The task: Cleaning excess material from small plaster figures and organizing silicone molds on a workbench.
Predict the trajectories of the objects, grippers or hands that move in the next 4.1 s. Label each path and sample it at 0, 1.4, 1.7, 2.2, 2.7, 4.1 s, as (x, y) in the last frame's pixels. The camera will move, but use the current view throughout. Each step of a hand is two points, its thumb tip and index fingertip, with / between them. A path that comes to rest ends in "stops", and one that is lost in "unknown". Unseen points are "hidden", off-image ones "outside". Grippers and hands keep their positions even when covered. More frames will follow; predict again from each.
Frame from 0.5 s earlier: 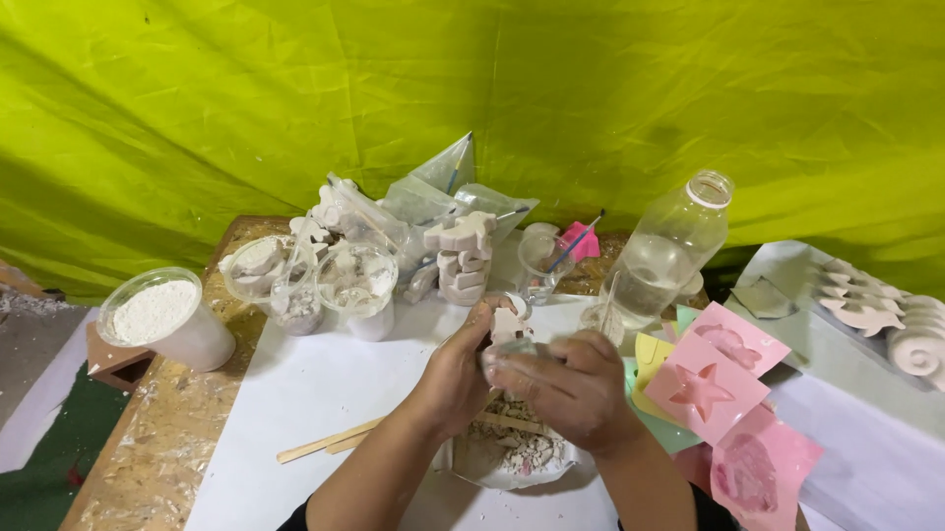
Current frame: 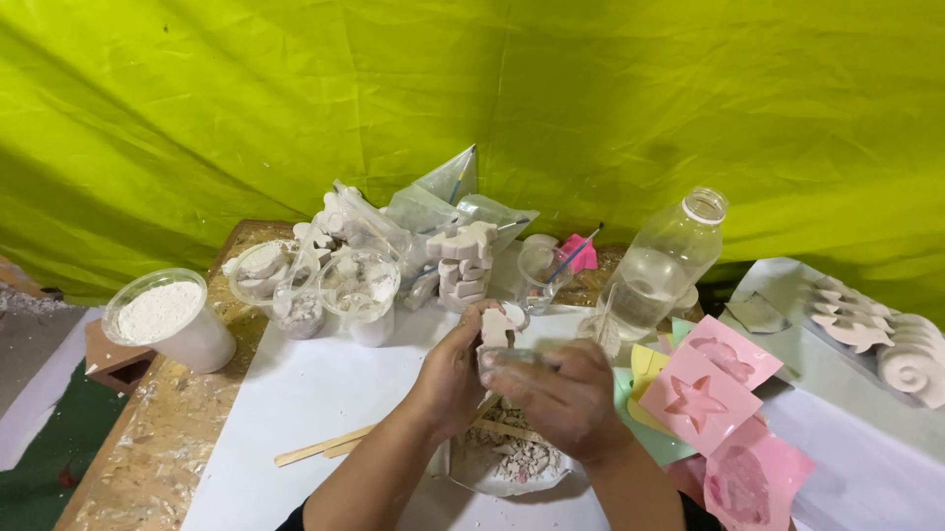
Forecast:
small white plaster figure with pink stain: (498, 330) (501, 345) (497, 349) (490, 351) (496, 352) (502, 311)
small gray piece of sandpaper: (511, 358) (508, 351) (543, 331) (528, 349) (555, 361) (578, 351)
left hand: (474, 306)/(505, 309) (451, 301)/(517, 300) (471, 305)/(509, 319) (477, 301)/(507, 331) (493, 314)/(514, 329) (501, 323)/(494, 290)
right hand: (498, 370)/(489, 374) (527, 356)/(502, 363) (554, 343)/(540, 345) (529, 365)/(522, 357) (559, 331)/(538, 334) (593, 304)/(581, 341)

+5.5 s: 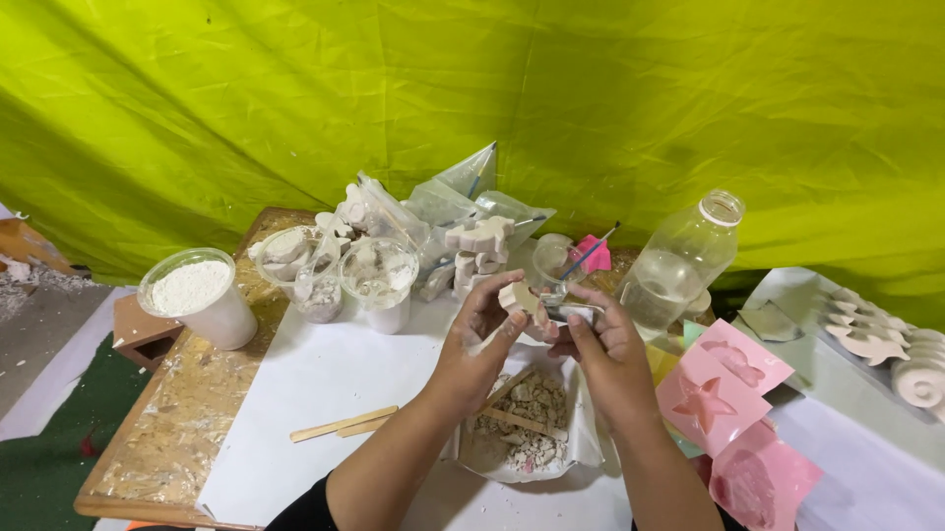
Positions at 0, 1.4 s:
small white plaster figure with pink stain: (521, 302) (518, 339)
small gray piece of sandpaper: (577, 316) (549, 327)
left hand: (524, 314)/(524, 276) (517, 308)/(533, 296)
right hand: (570, 316)/(569, 286) (554, 337)/(551, 316)

